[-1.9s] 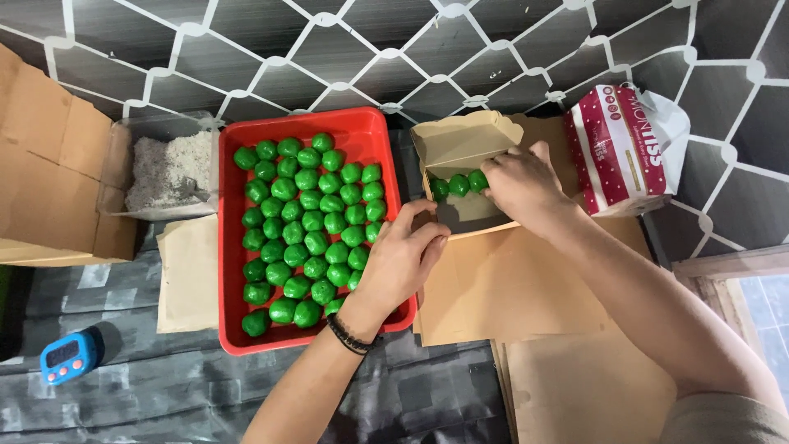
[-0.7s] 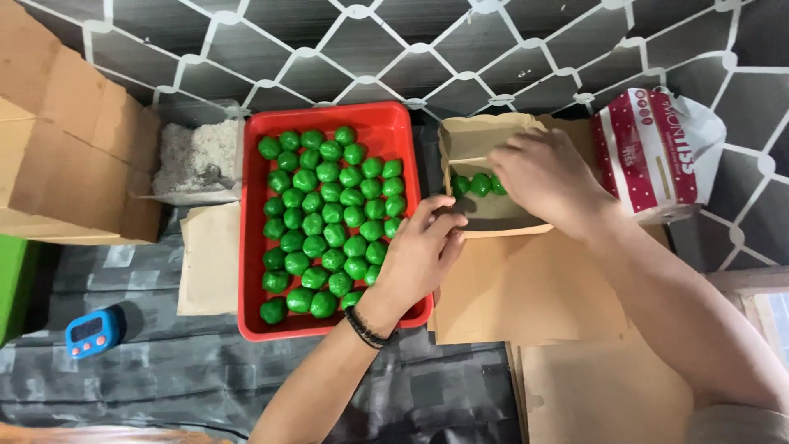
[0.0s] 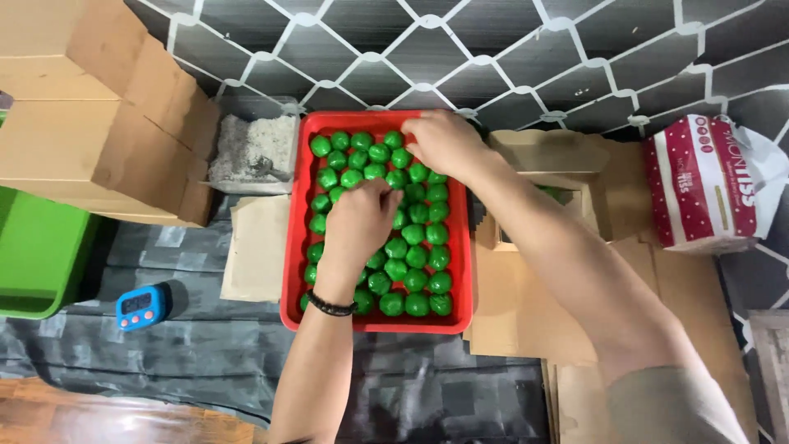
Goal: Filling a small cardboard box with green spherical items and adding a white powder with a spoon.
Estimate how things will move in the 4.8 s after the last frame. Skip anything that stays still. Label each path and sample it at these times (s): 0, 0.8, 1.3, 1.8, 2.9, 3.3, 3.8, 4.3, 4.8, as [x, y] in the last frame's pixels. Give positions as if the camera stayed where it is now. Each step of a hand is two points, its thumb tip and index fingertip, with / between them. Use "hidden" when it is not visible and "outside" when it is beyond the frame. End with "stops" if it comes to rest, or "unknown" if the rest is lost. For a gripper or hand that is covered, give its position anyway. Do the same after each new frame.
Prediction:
left hand: [397, 198]/[388, 201] [379, 177]/[375, 188] [382, 175]/[380, 186] [389, 178]/[381, 180] [515, 251]/[519, 243] [513, 251]/[518, 244] [509, 250]/[516, 245] [511, 249]/[518, 243] [481, 221]/[488, 210]
right hand: [411, 148]/[408, 135] [395, 144]/[386, 138] [394, 145]/[384, 138] [422, 136]/[402, 116] [563, 205]/[565, 200] [570, 200]/[565, 195] [575, 197]/[565, 194] [573, 197]/[566, 195] [484, 179]/[480, 166]

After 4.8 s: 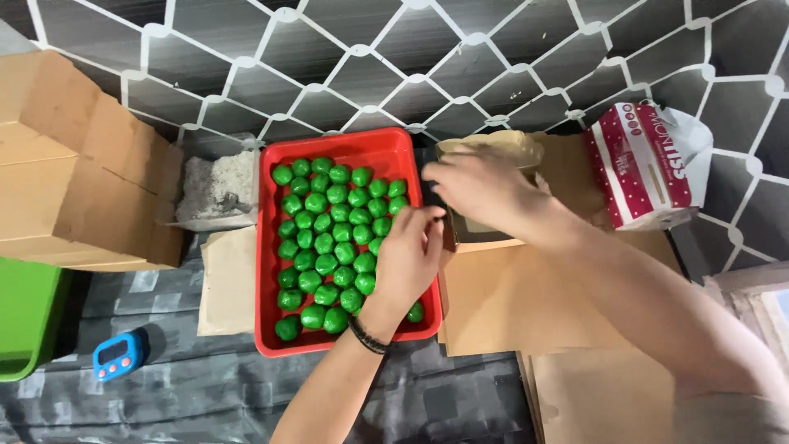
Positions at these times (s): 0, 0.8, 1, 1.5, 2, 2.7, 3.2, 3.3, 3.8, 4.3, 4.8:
green ball: [397, 189] [391, 185] [394, 184] [417, 169] [485, 211] [467, 225] stops
green ball: [378, 187] [378, 187] [378, 187] [378, 187] [378, 187] [378, 187] [378, 187] [378, 187] [377, 191] [383, 182] [487, 216]
left hand: [436, 226]/[441, 216] [347, 203]/[337, 193] [348, 202]/[341, 193] [380, 203]/[381, 191] [451, 242]/[461, 226] [451, 241]/[464, 230] [371, 203]/[371, 190] [338, 199]/[332, 190] [287, 192]/[278, 185] [333, 194]/[330, 183] [466, 260]/[471, 245]
right hand: [437, 187]/[432, 175] [386, 182]/[401, 180] [389, 189]/[399, 179] [425, 181]/[407, 161] [484, 225]/[494, 219] [469, 238]/[477, 226] [424, 189]/[417, 183] [401, 193]/[394, 189] [388, 198]/[371, 187] [389, 194]/[380, 180] [491, 233]/[489, 214]

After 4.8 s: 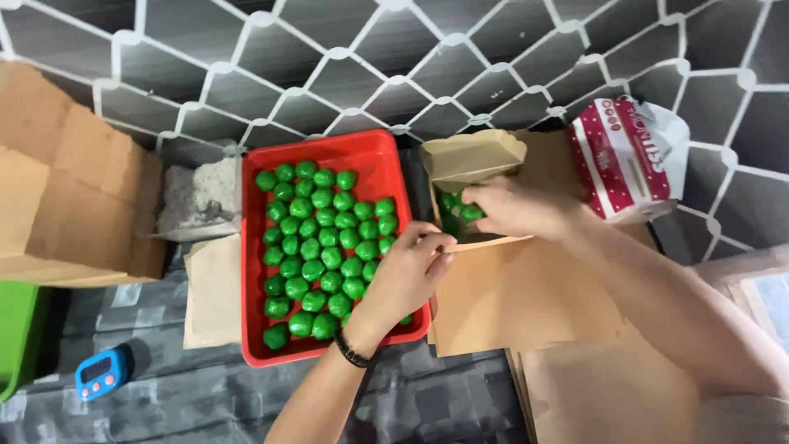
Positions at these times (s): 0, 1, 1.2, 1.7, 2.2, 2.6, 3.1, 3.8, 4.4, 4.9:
green ball: [346, 180] [346, 180] [346, 180] [349, 180] [383, 158] [415, 170] [368, 174] [500, 201] [501, 214] [497, 210]
left hand: [450, 258]/[455, 242] [416, 233]/[424, 221] [339, 207]/[339, 202] [301, 207]/[291, 206] [390, 230]/[388, 226] [448, 259]/[452, 241] [443, 247]/[445, 244] stops
right hand: [475, 230]/[472, 211] [446, 198]/[435, 188] [364, 183]/[361, 168] [356, 193]/[347, 175] [381, 170]/[381, 150] [412, 186]/[414, 167] [379, 192]/[367, 169] [502, 215]/[501, 197] [511, 222]/[503, 204] [505, 221]/[501, 201]

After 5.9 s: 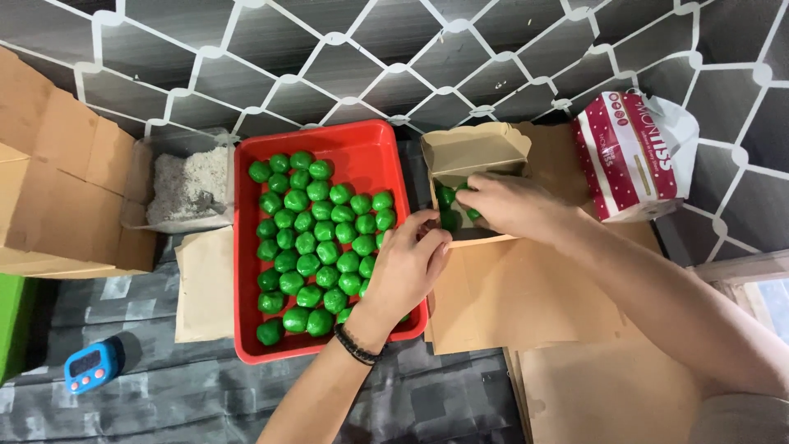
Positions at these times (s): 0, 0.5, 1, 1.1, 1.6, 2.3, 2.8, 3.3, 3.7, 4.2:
small cardboard box: [478, 184] [481, 183] [480, 185] [481, 185] [484, 185] [483, 185] [486, 185] [509, 203] [528, 226] [523, 214]
green ball: [450, 220] [454, 216] [459, 211] [459, 212] [478, 214] stops
left hand: [443, 243]/[448, 240] [444, 244]/[446, 241] [443, 243]/[447, 239] [444, 244]/[447, 240] [447, 249]/[453, 229] [447, 248]/[452, 231] [445, 247]/[453, 233] [429, 217]/[440, 224] [451, 189]/[456, 169] [454, 197]/[441, 166]
right hand: [483, 230]/[477, 206] [453, 225]/[454, 212] [460, 225]/[459, 208] [461, 227]/[460, 208] [516, 193]/[510, 175] [518, 199]/[508, 193] [535, 194]/[522, 196] [537, 251]/[520, 245] [514, 277]/[492, 262] [531, 265]/[513, 203]

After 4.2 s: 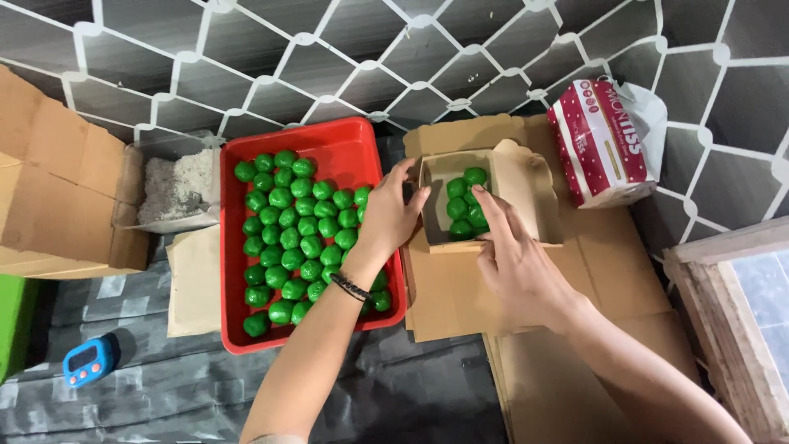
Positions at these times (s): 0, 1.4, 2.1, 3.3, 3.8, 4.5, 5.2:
white tissue: [647, 115] [663, 48] [455, 133] [441, 141] [463, 145] [540, 128] [530, 135]
left hand: [426, 188]/[413, 159] [450, 163]/[451, 140] [461, 119]/[452, 107] [439, 146]/[432, 126] [455, 151]/[463, 155] [406, 197]/[403, 204] [124, 211]/[128, 203]
right hand: [496, 249]/[476, 190] [717, 19]/[719, 15] [480, 127]/[478, 108] [460, 130]/[458, 120] [477, 150]/[476, 139] [552, 132]/[550, 134] [277, 208]/[246, 177]

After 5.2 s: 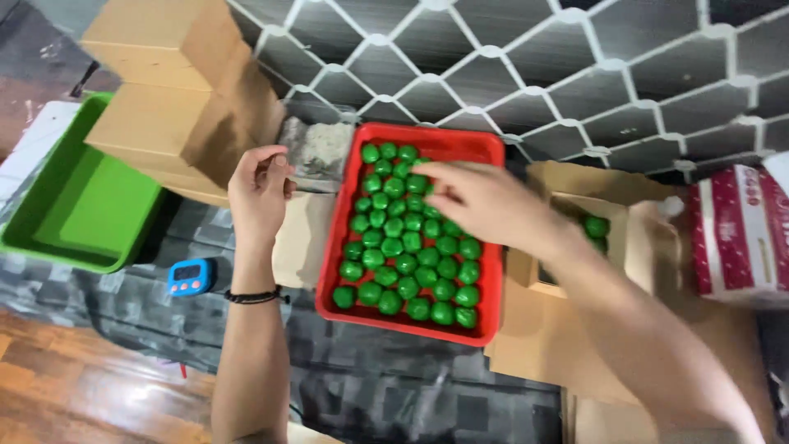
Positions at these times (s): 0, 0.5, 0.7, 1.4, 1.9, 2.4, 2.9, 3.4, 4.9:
metal spoon: [323, 169] [323, 153] [325, 147] [320, 139] [327, 161] [327, 156] [336, 137] [336, 138] [579, 167]
left hand: [280, 160]/[285, 154] [289, 172]/[267, 155] [289, 173]/[264, 156] [287, 173]/[259, 156] [288, 170]/[271, 152] [276, 176]/[263, 149] [272, 167]/[257, 139] [282, 152]/[284, 159] [472, 142]/[521, 144]
right hand: [432, 203]/[414, 166] [324, 160]/[329, 147] [330, 136]/[332, 129] [339, 127]/[331, 122] [337, 151]/[334, 150] [347, 142]/[343, 143] [361, 126]/[357, 122] [362, 128]/[357, 126] [670, 163]/[661, 158]

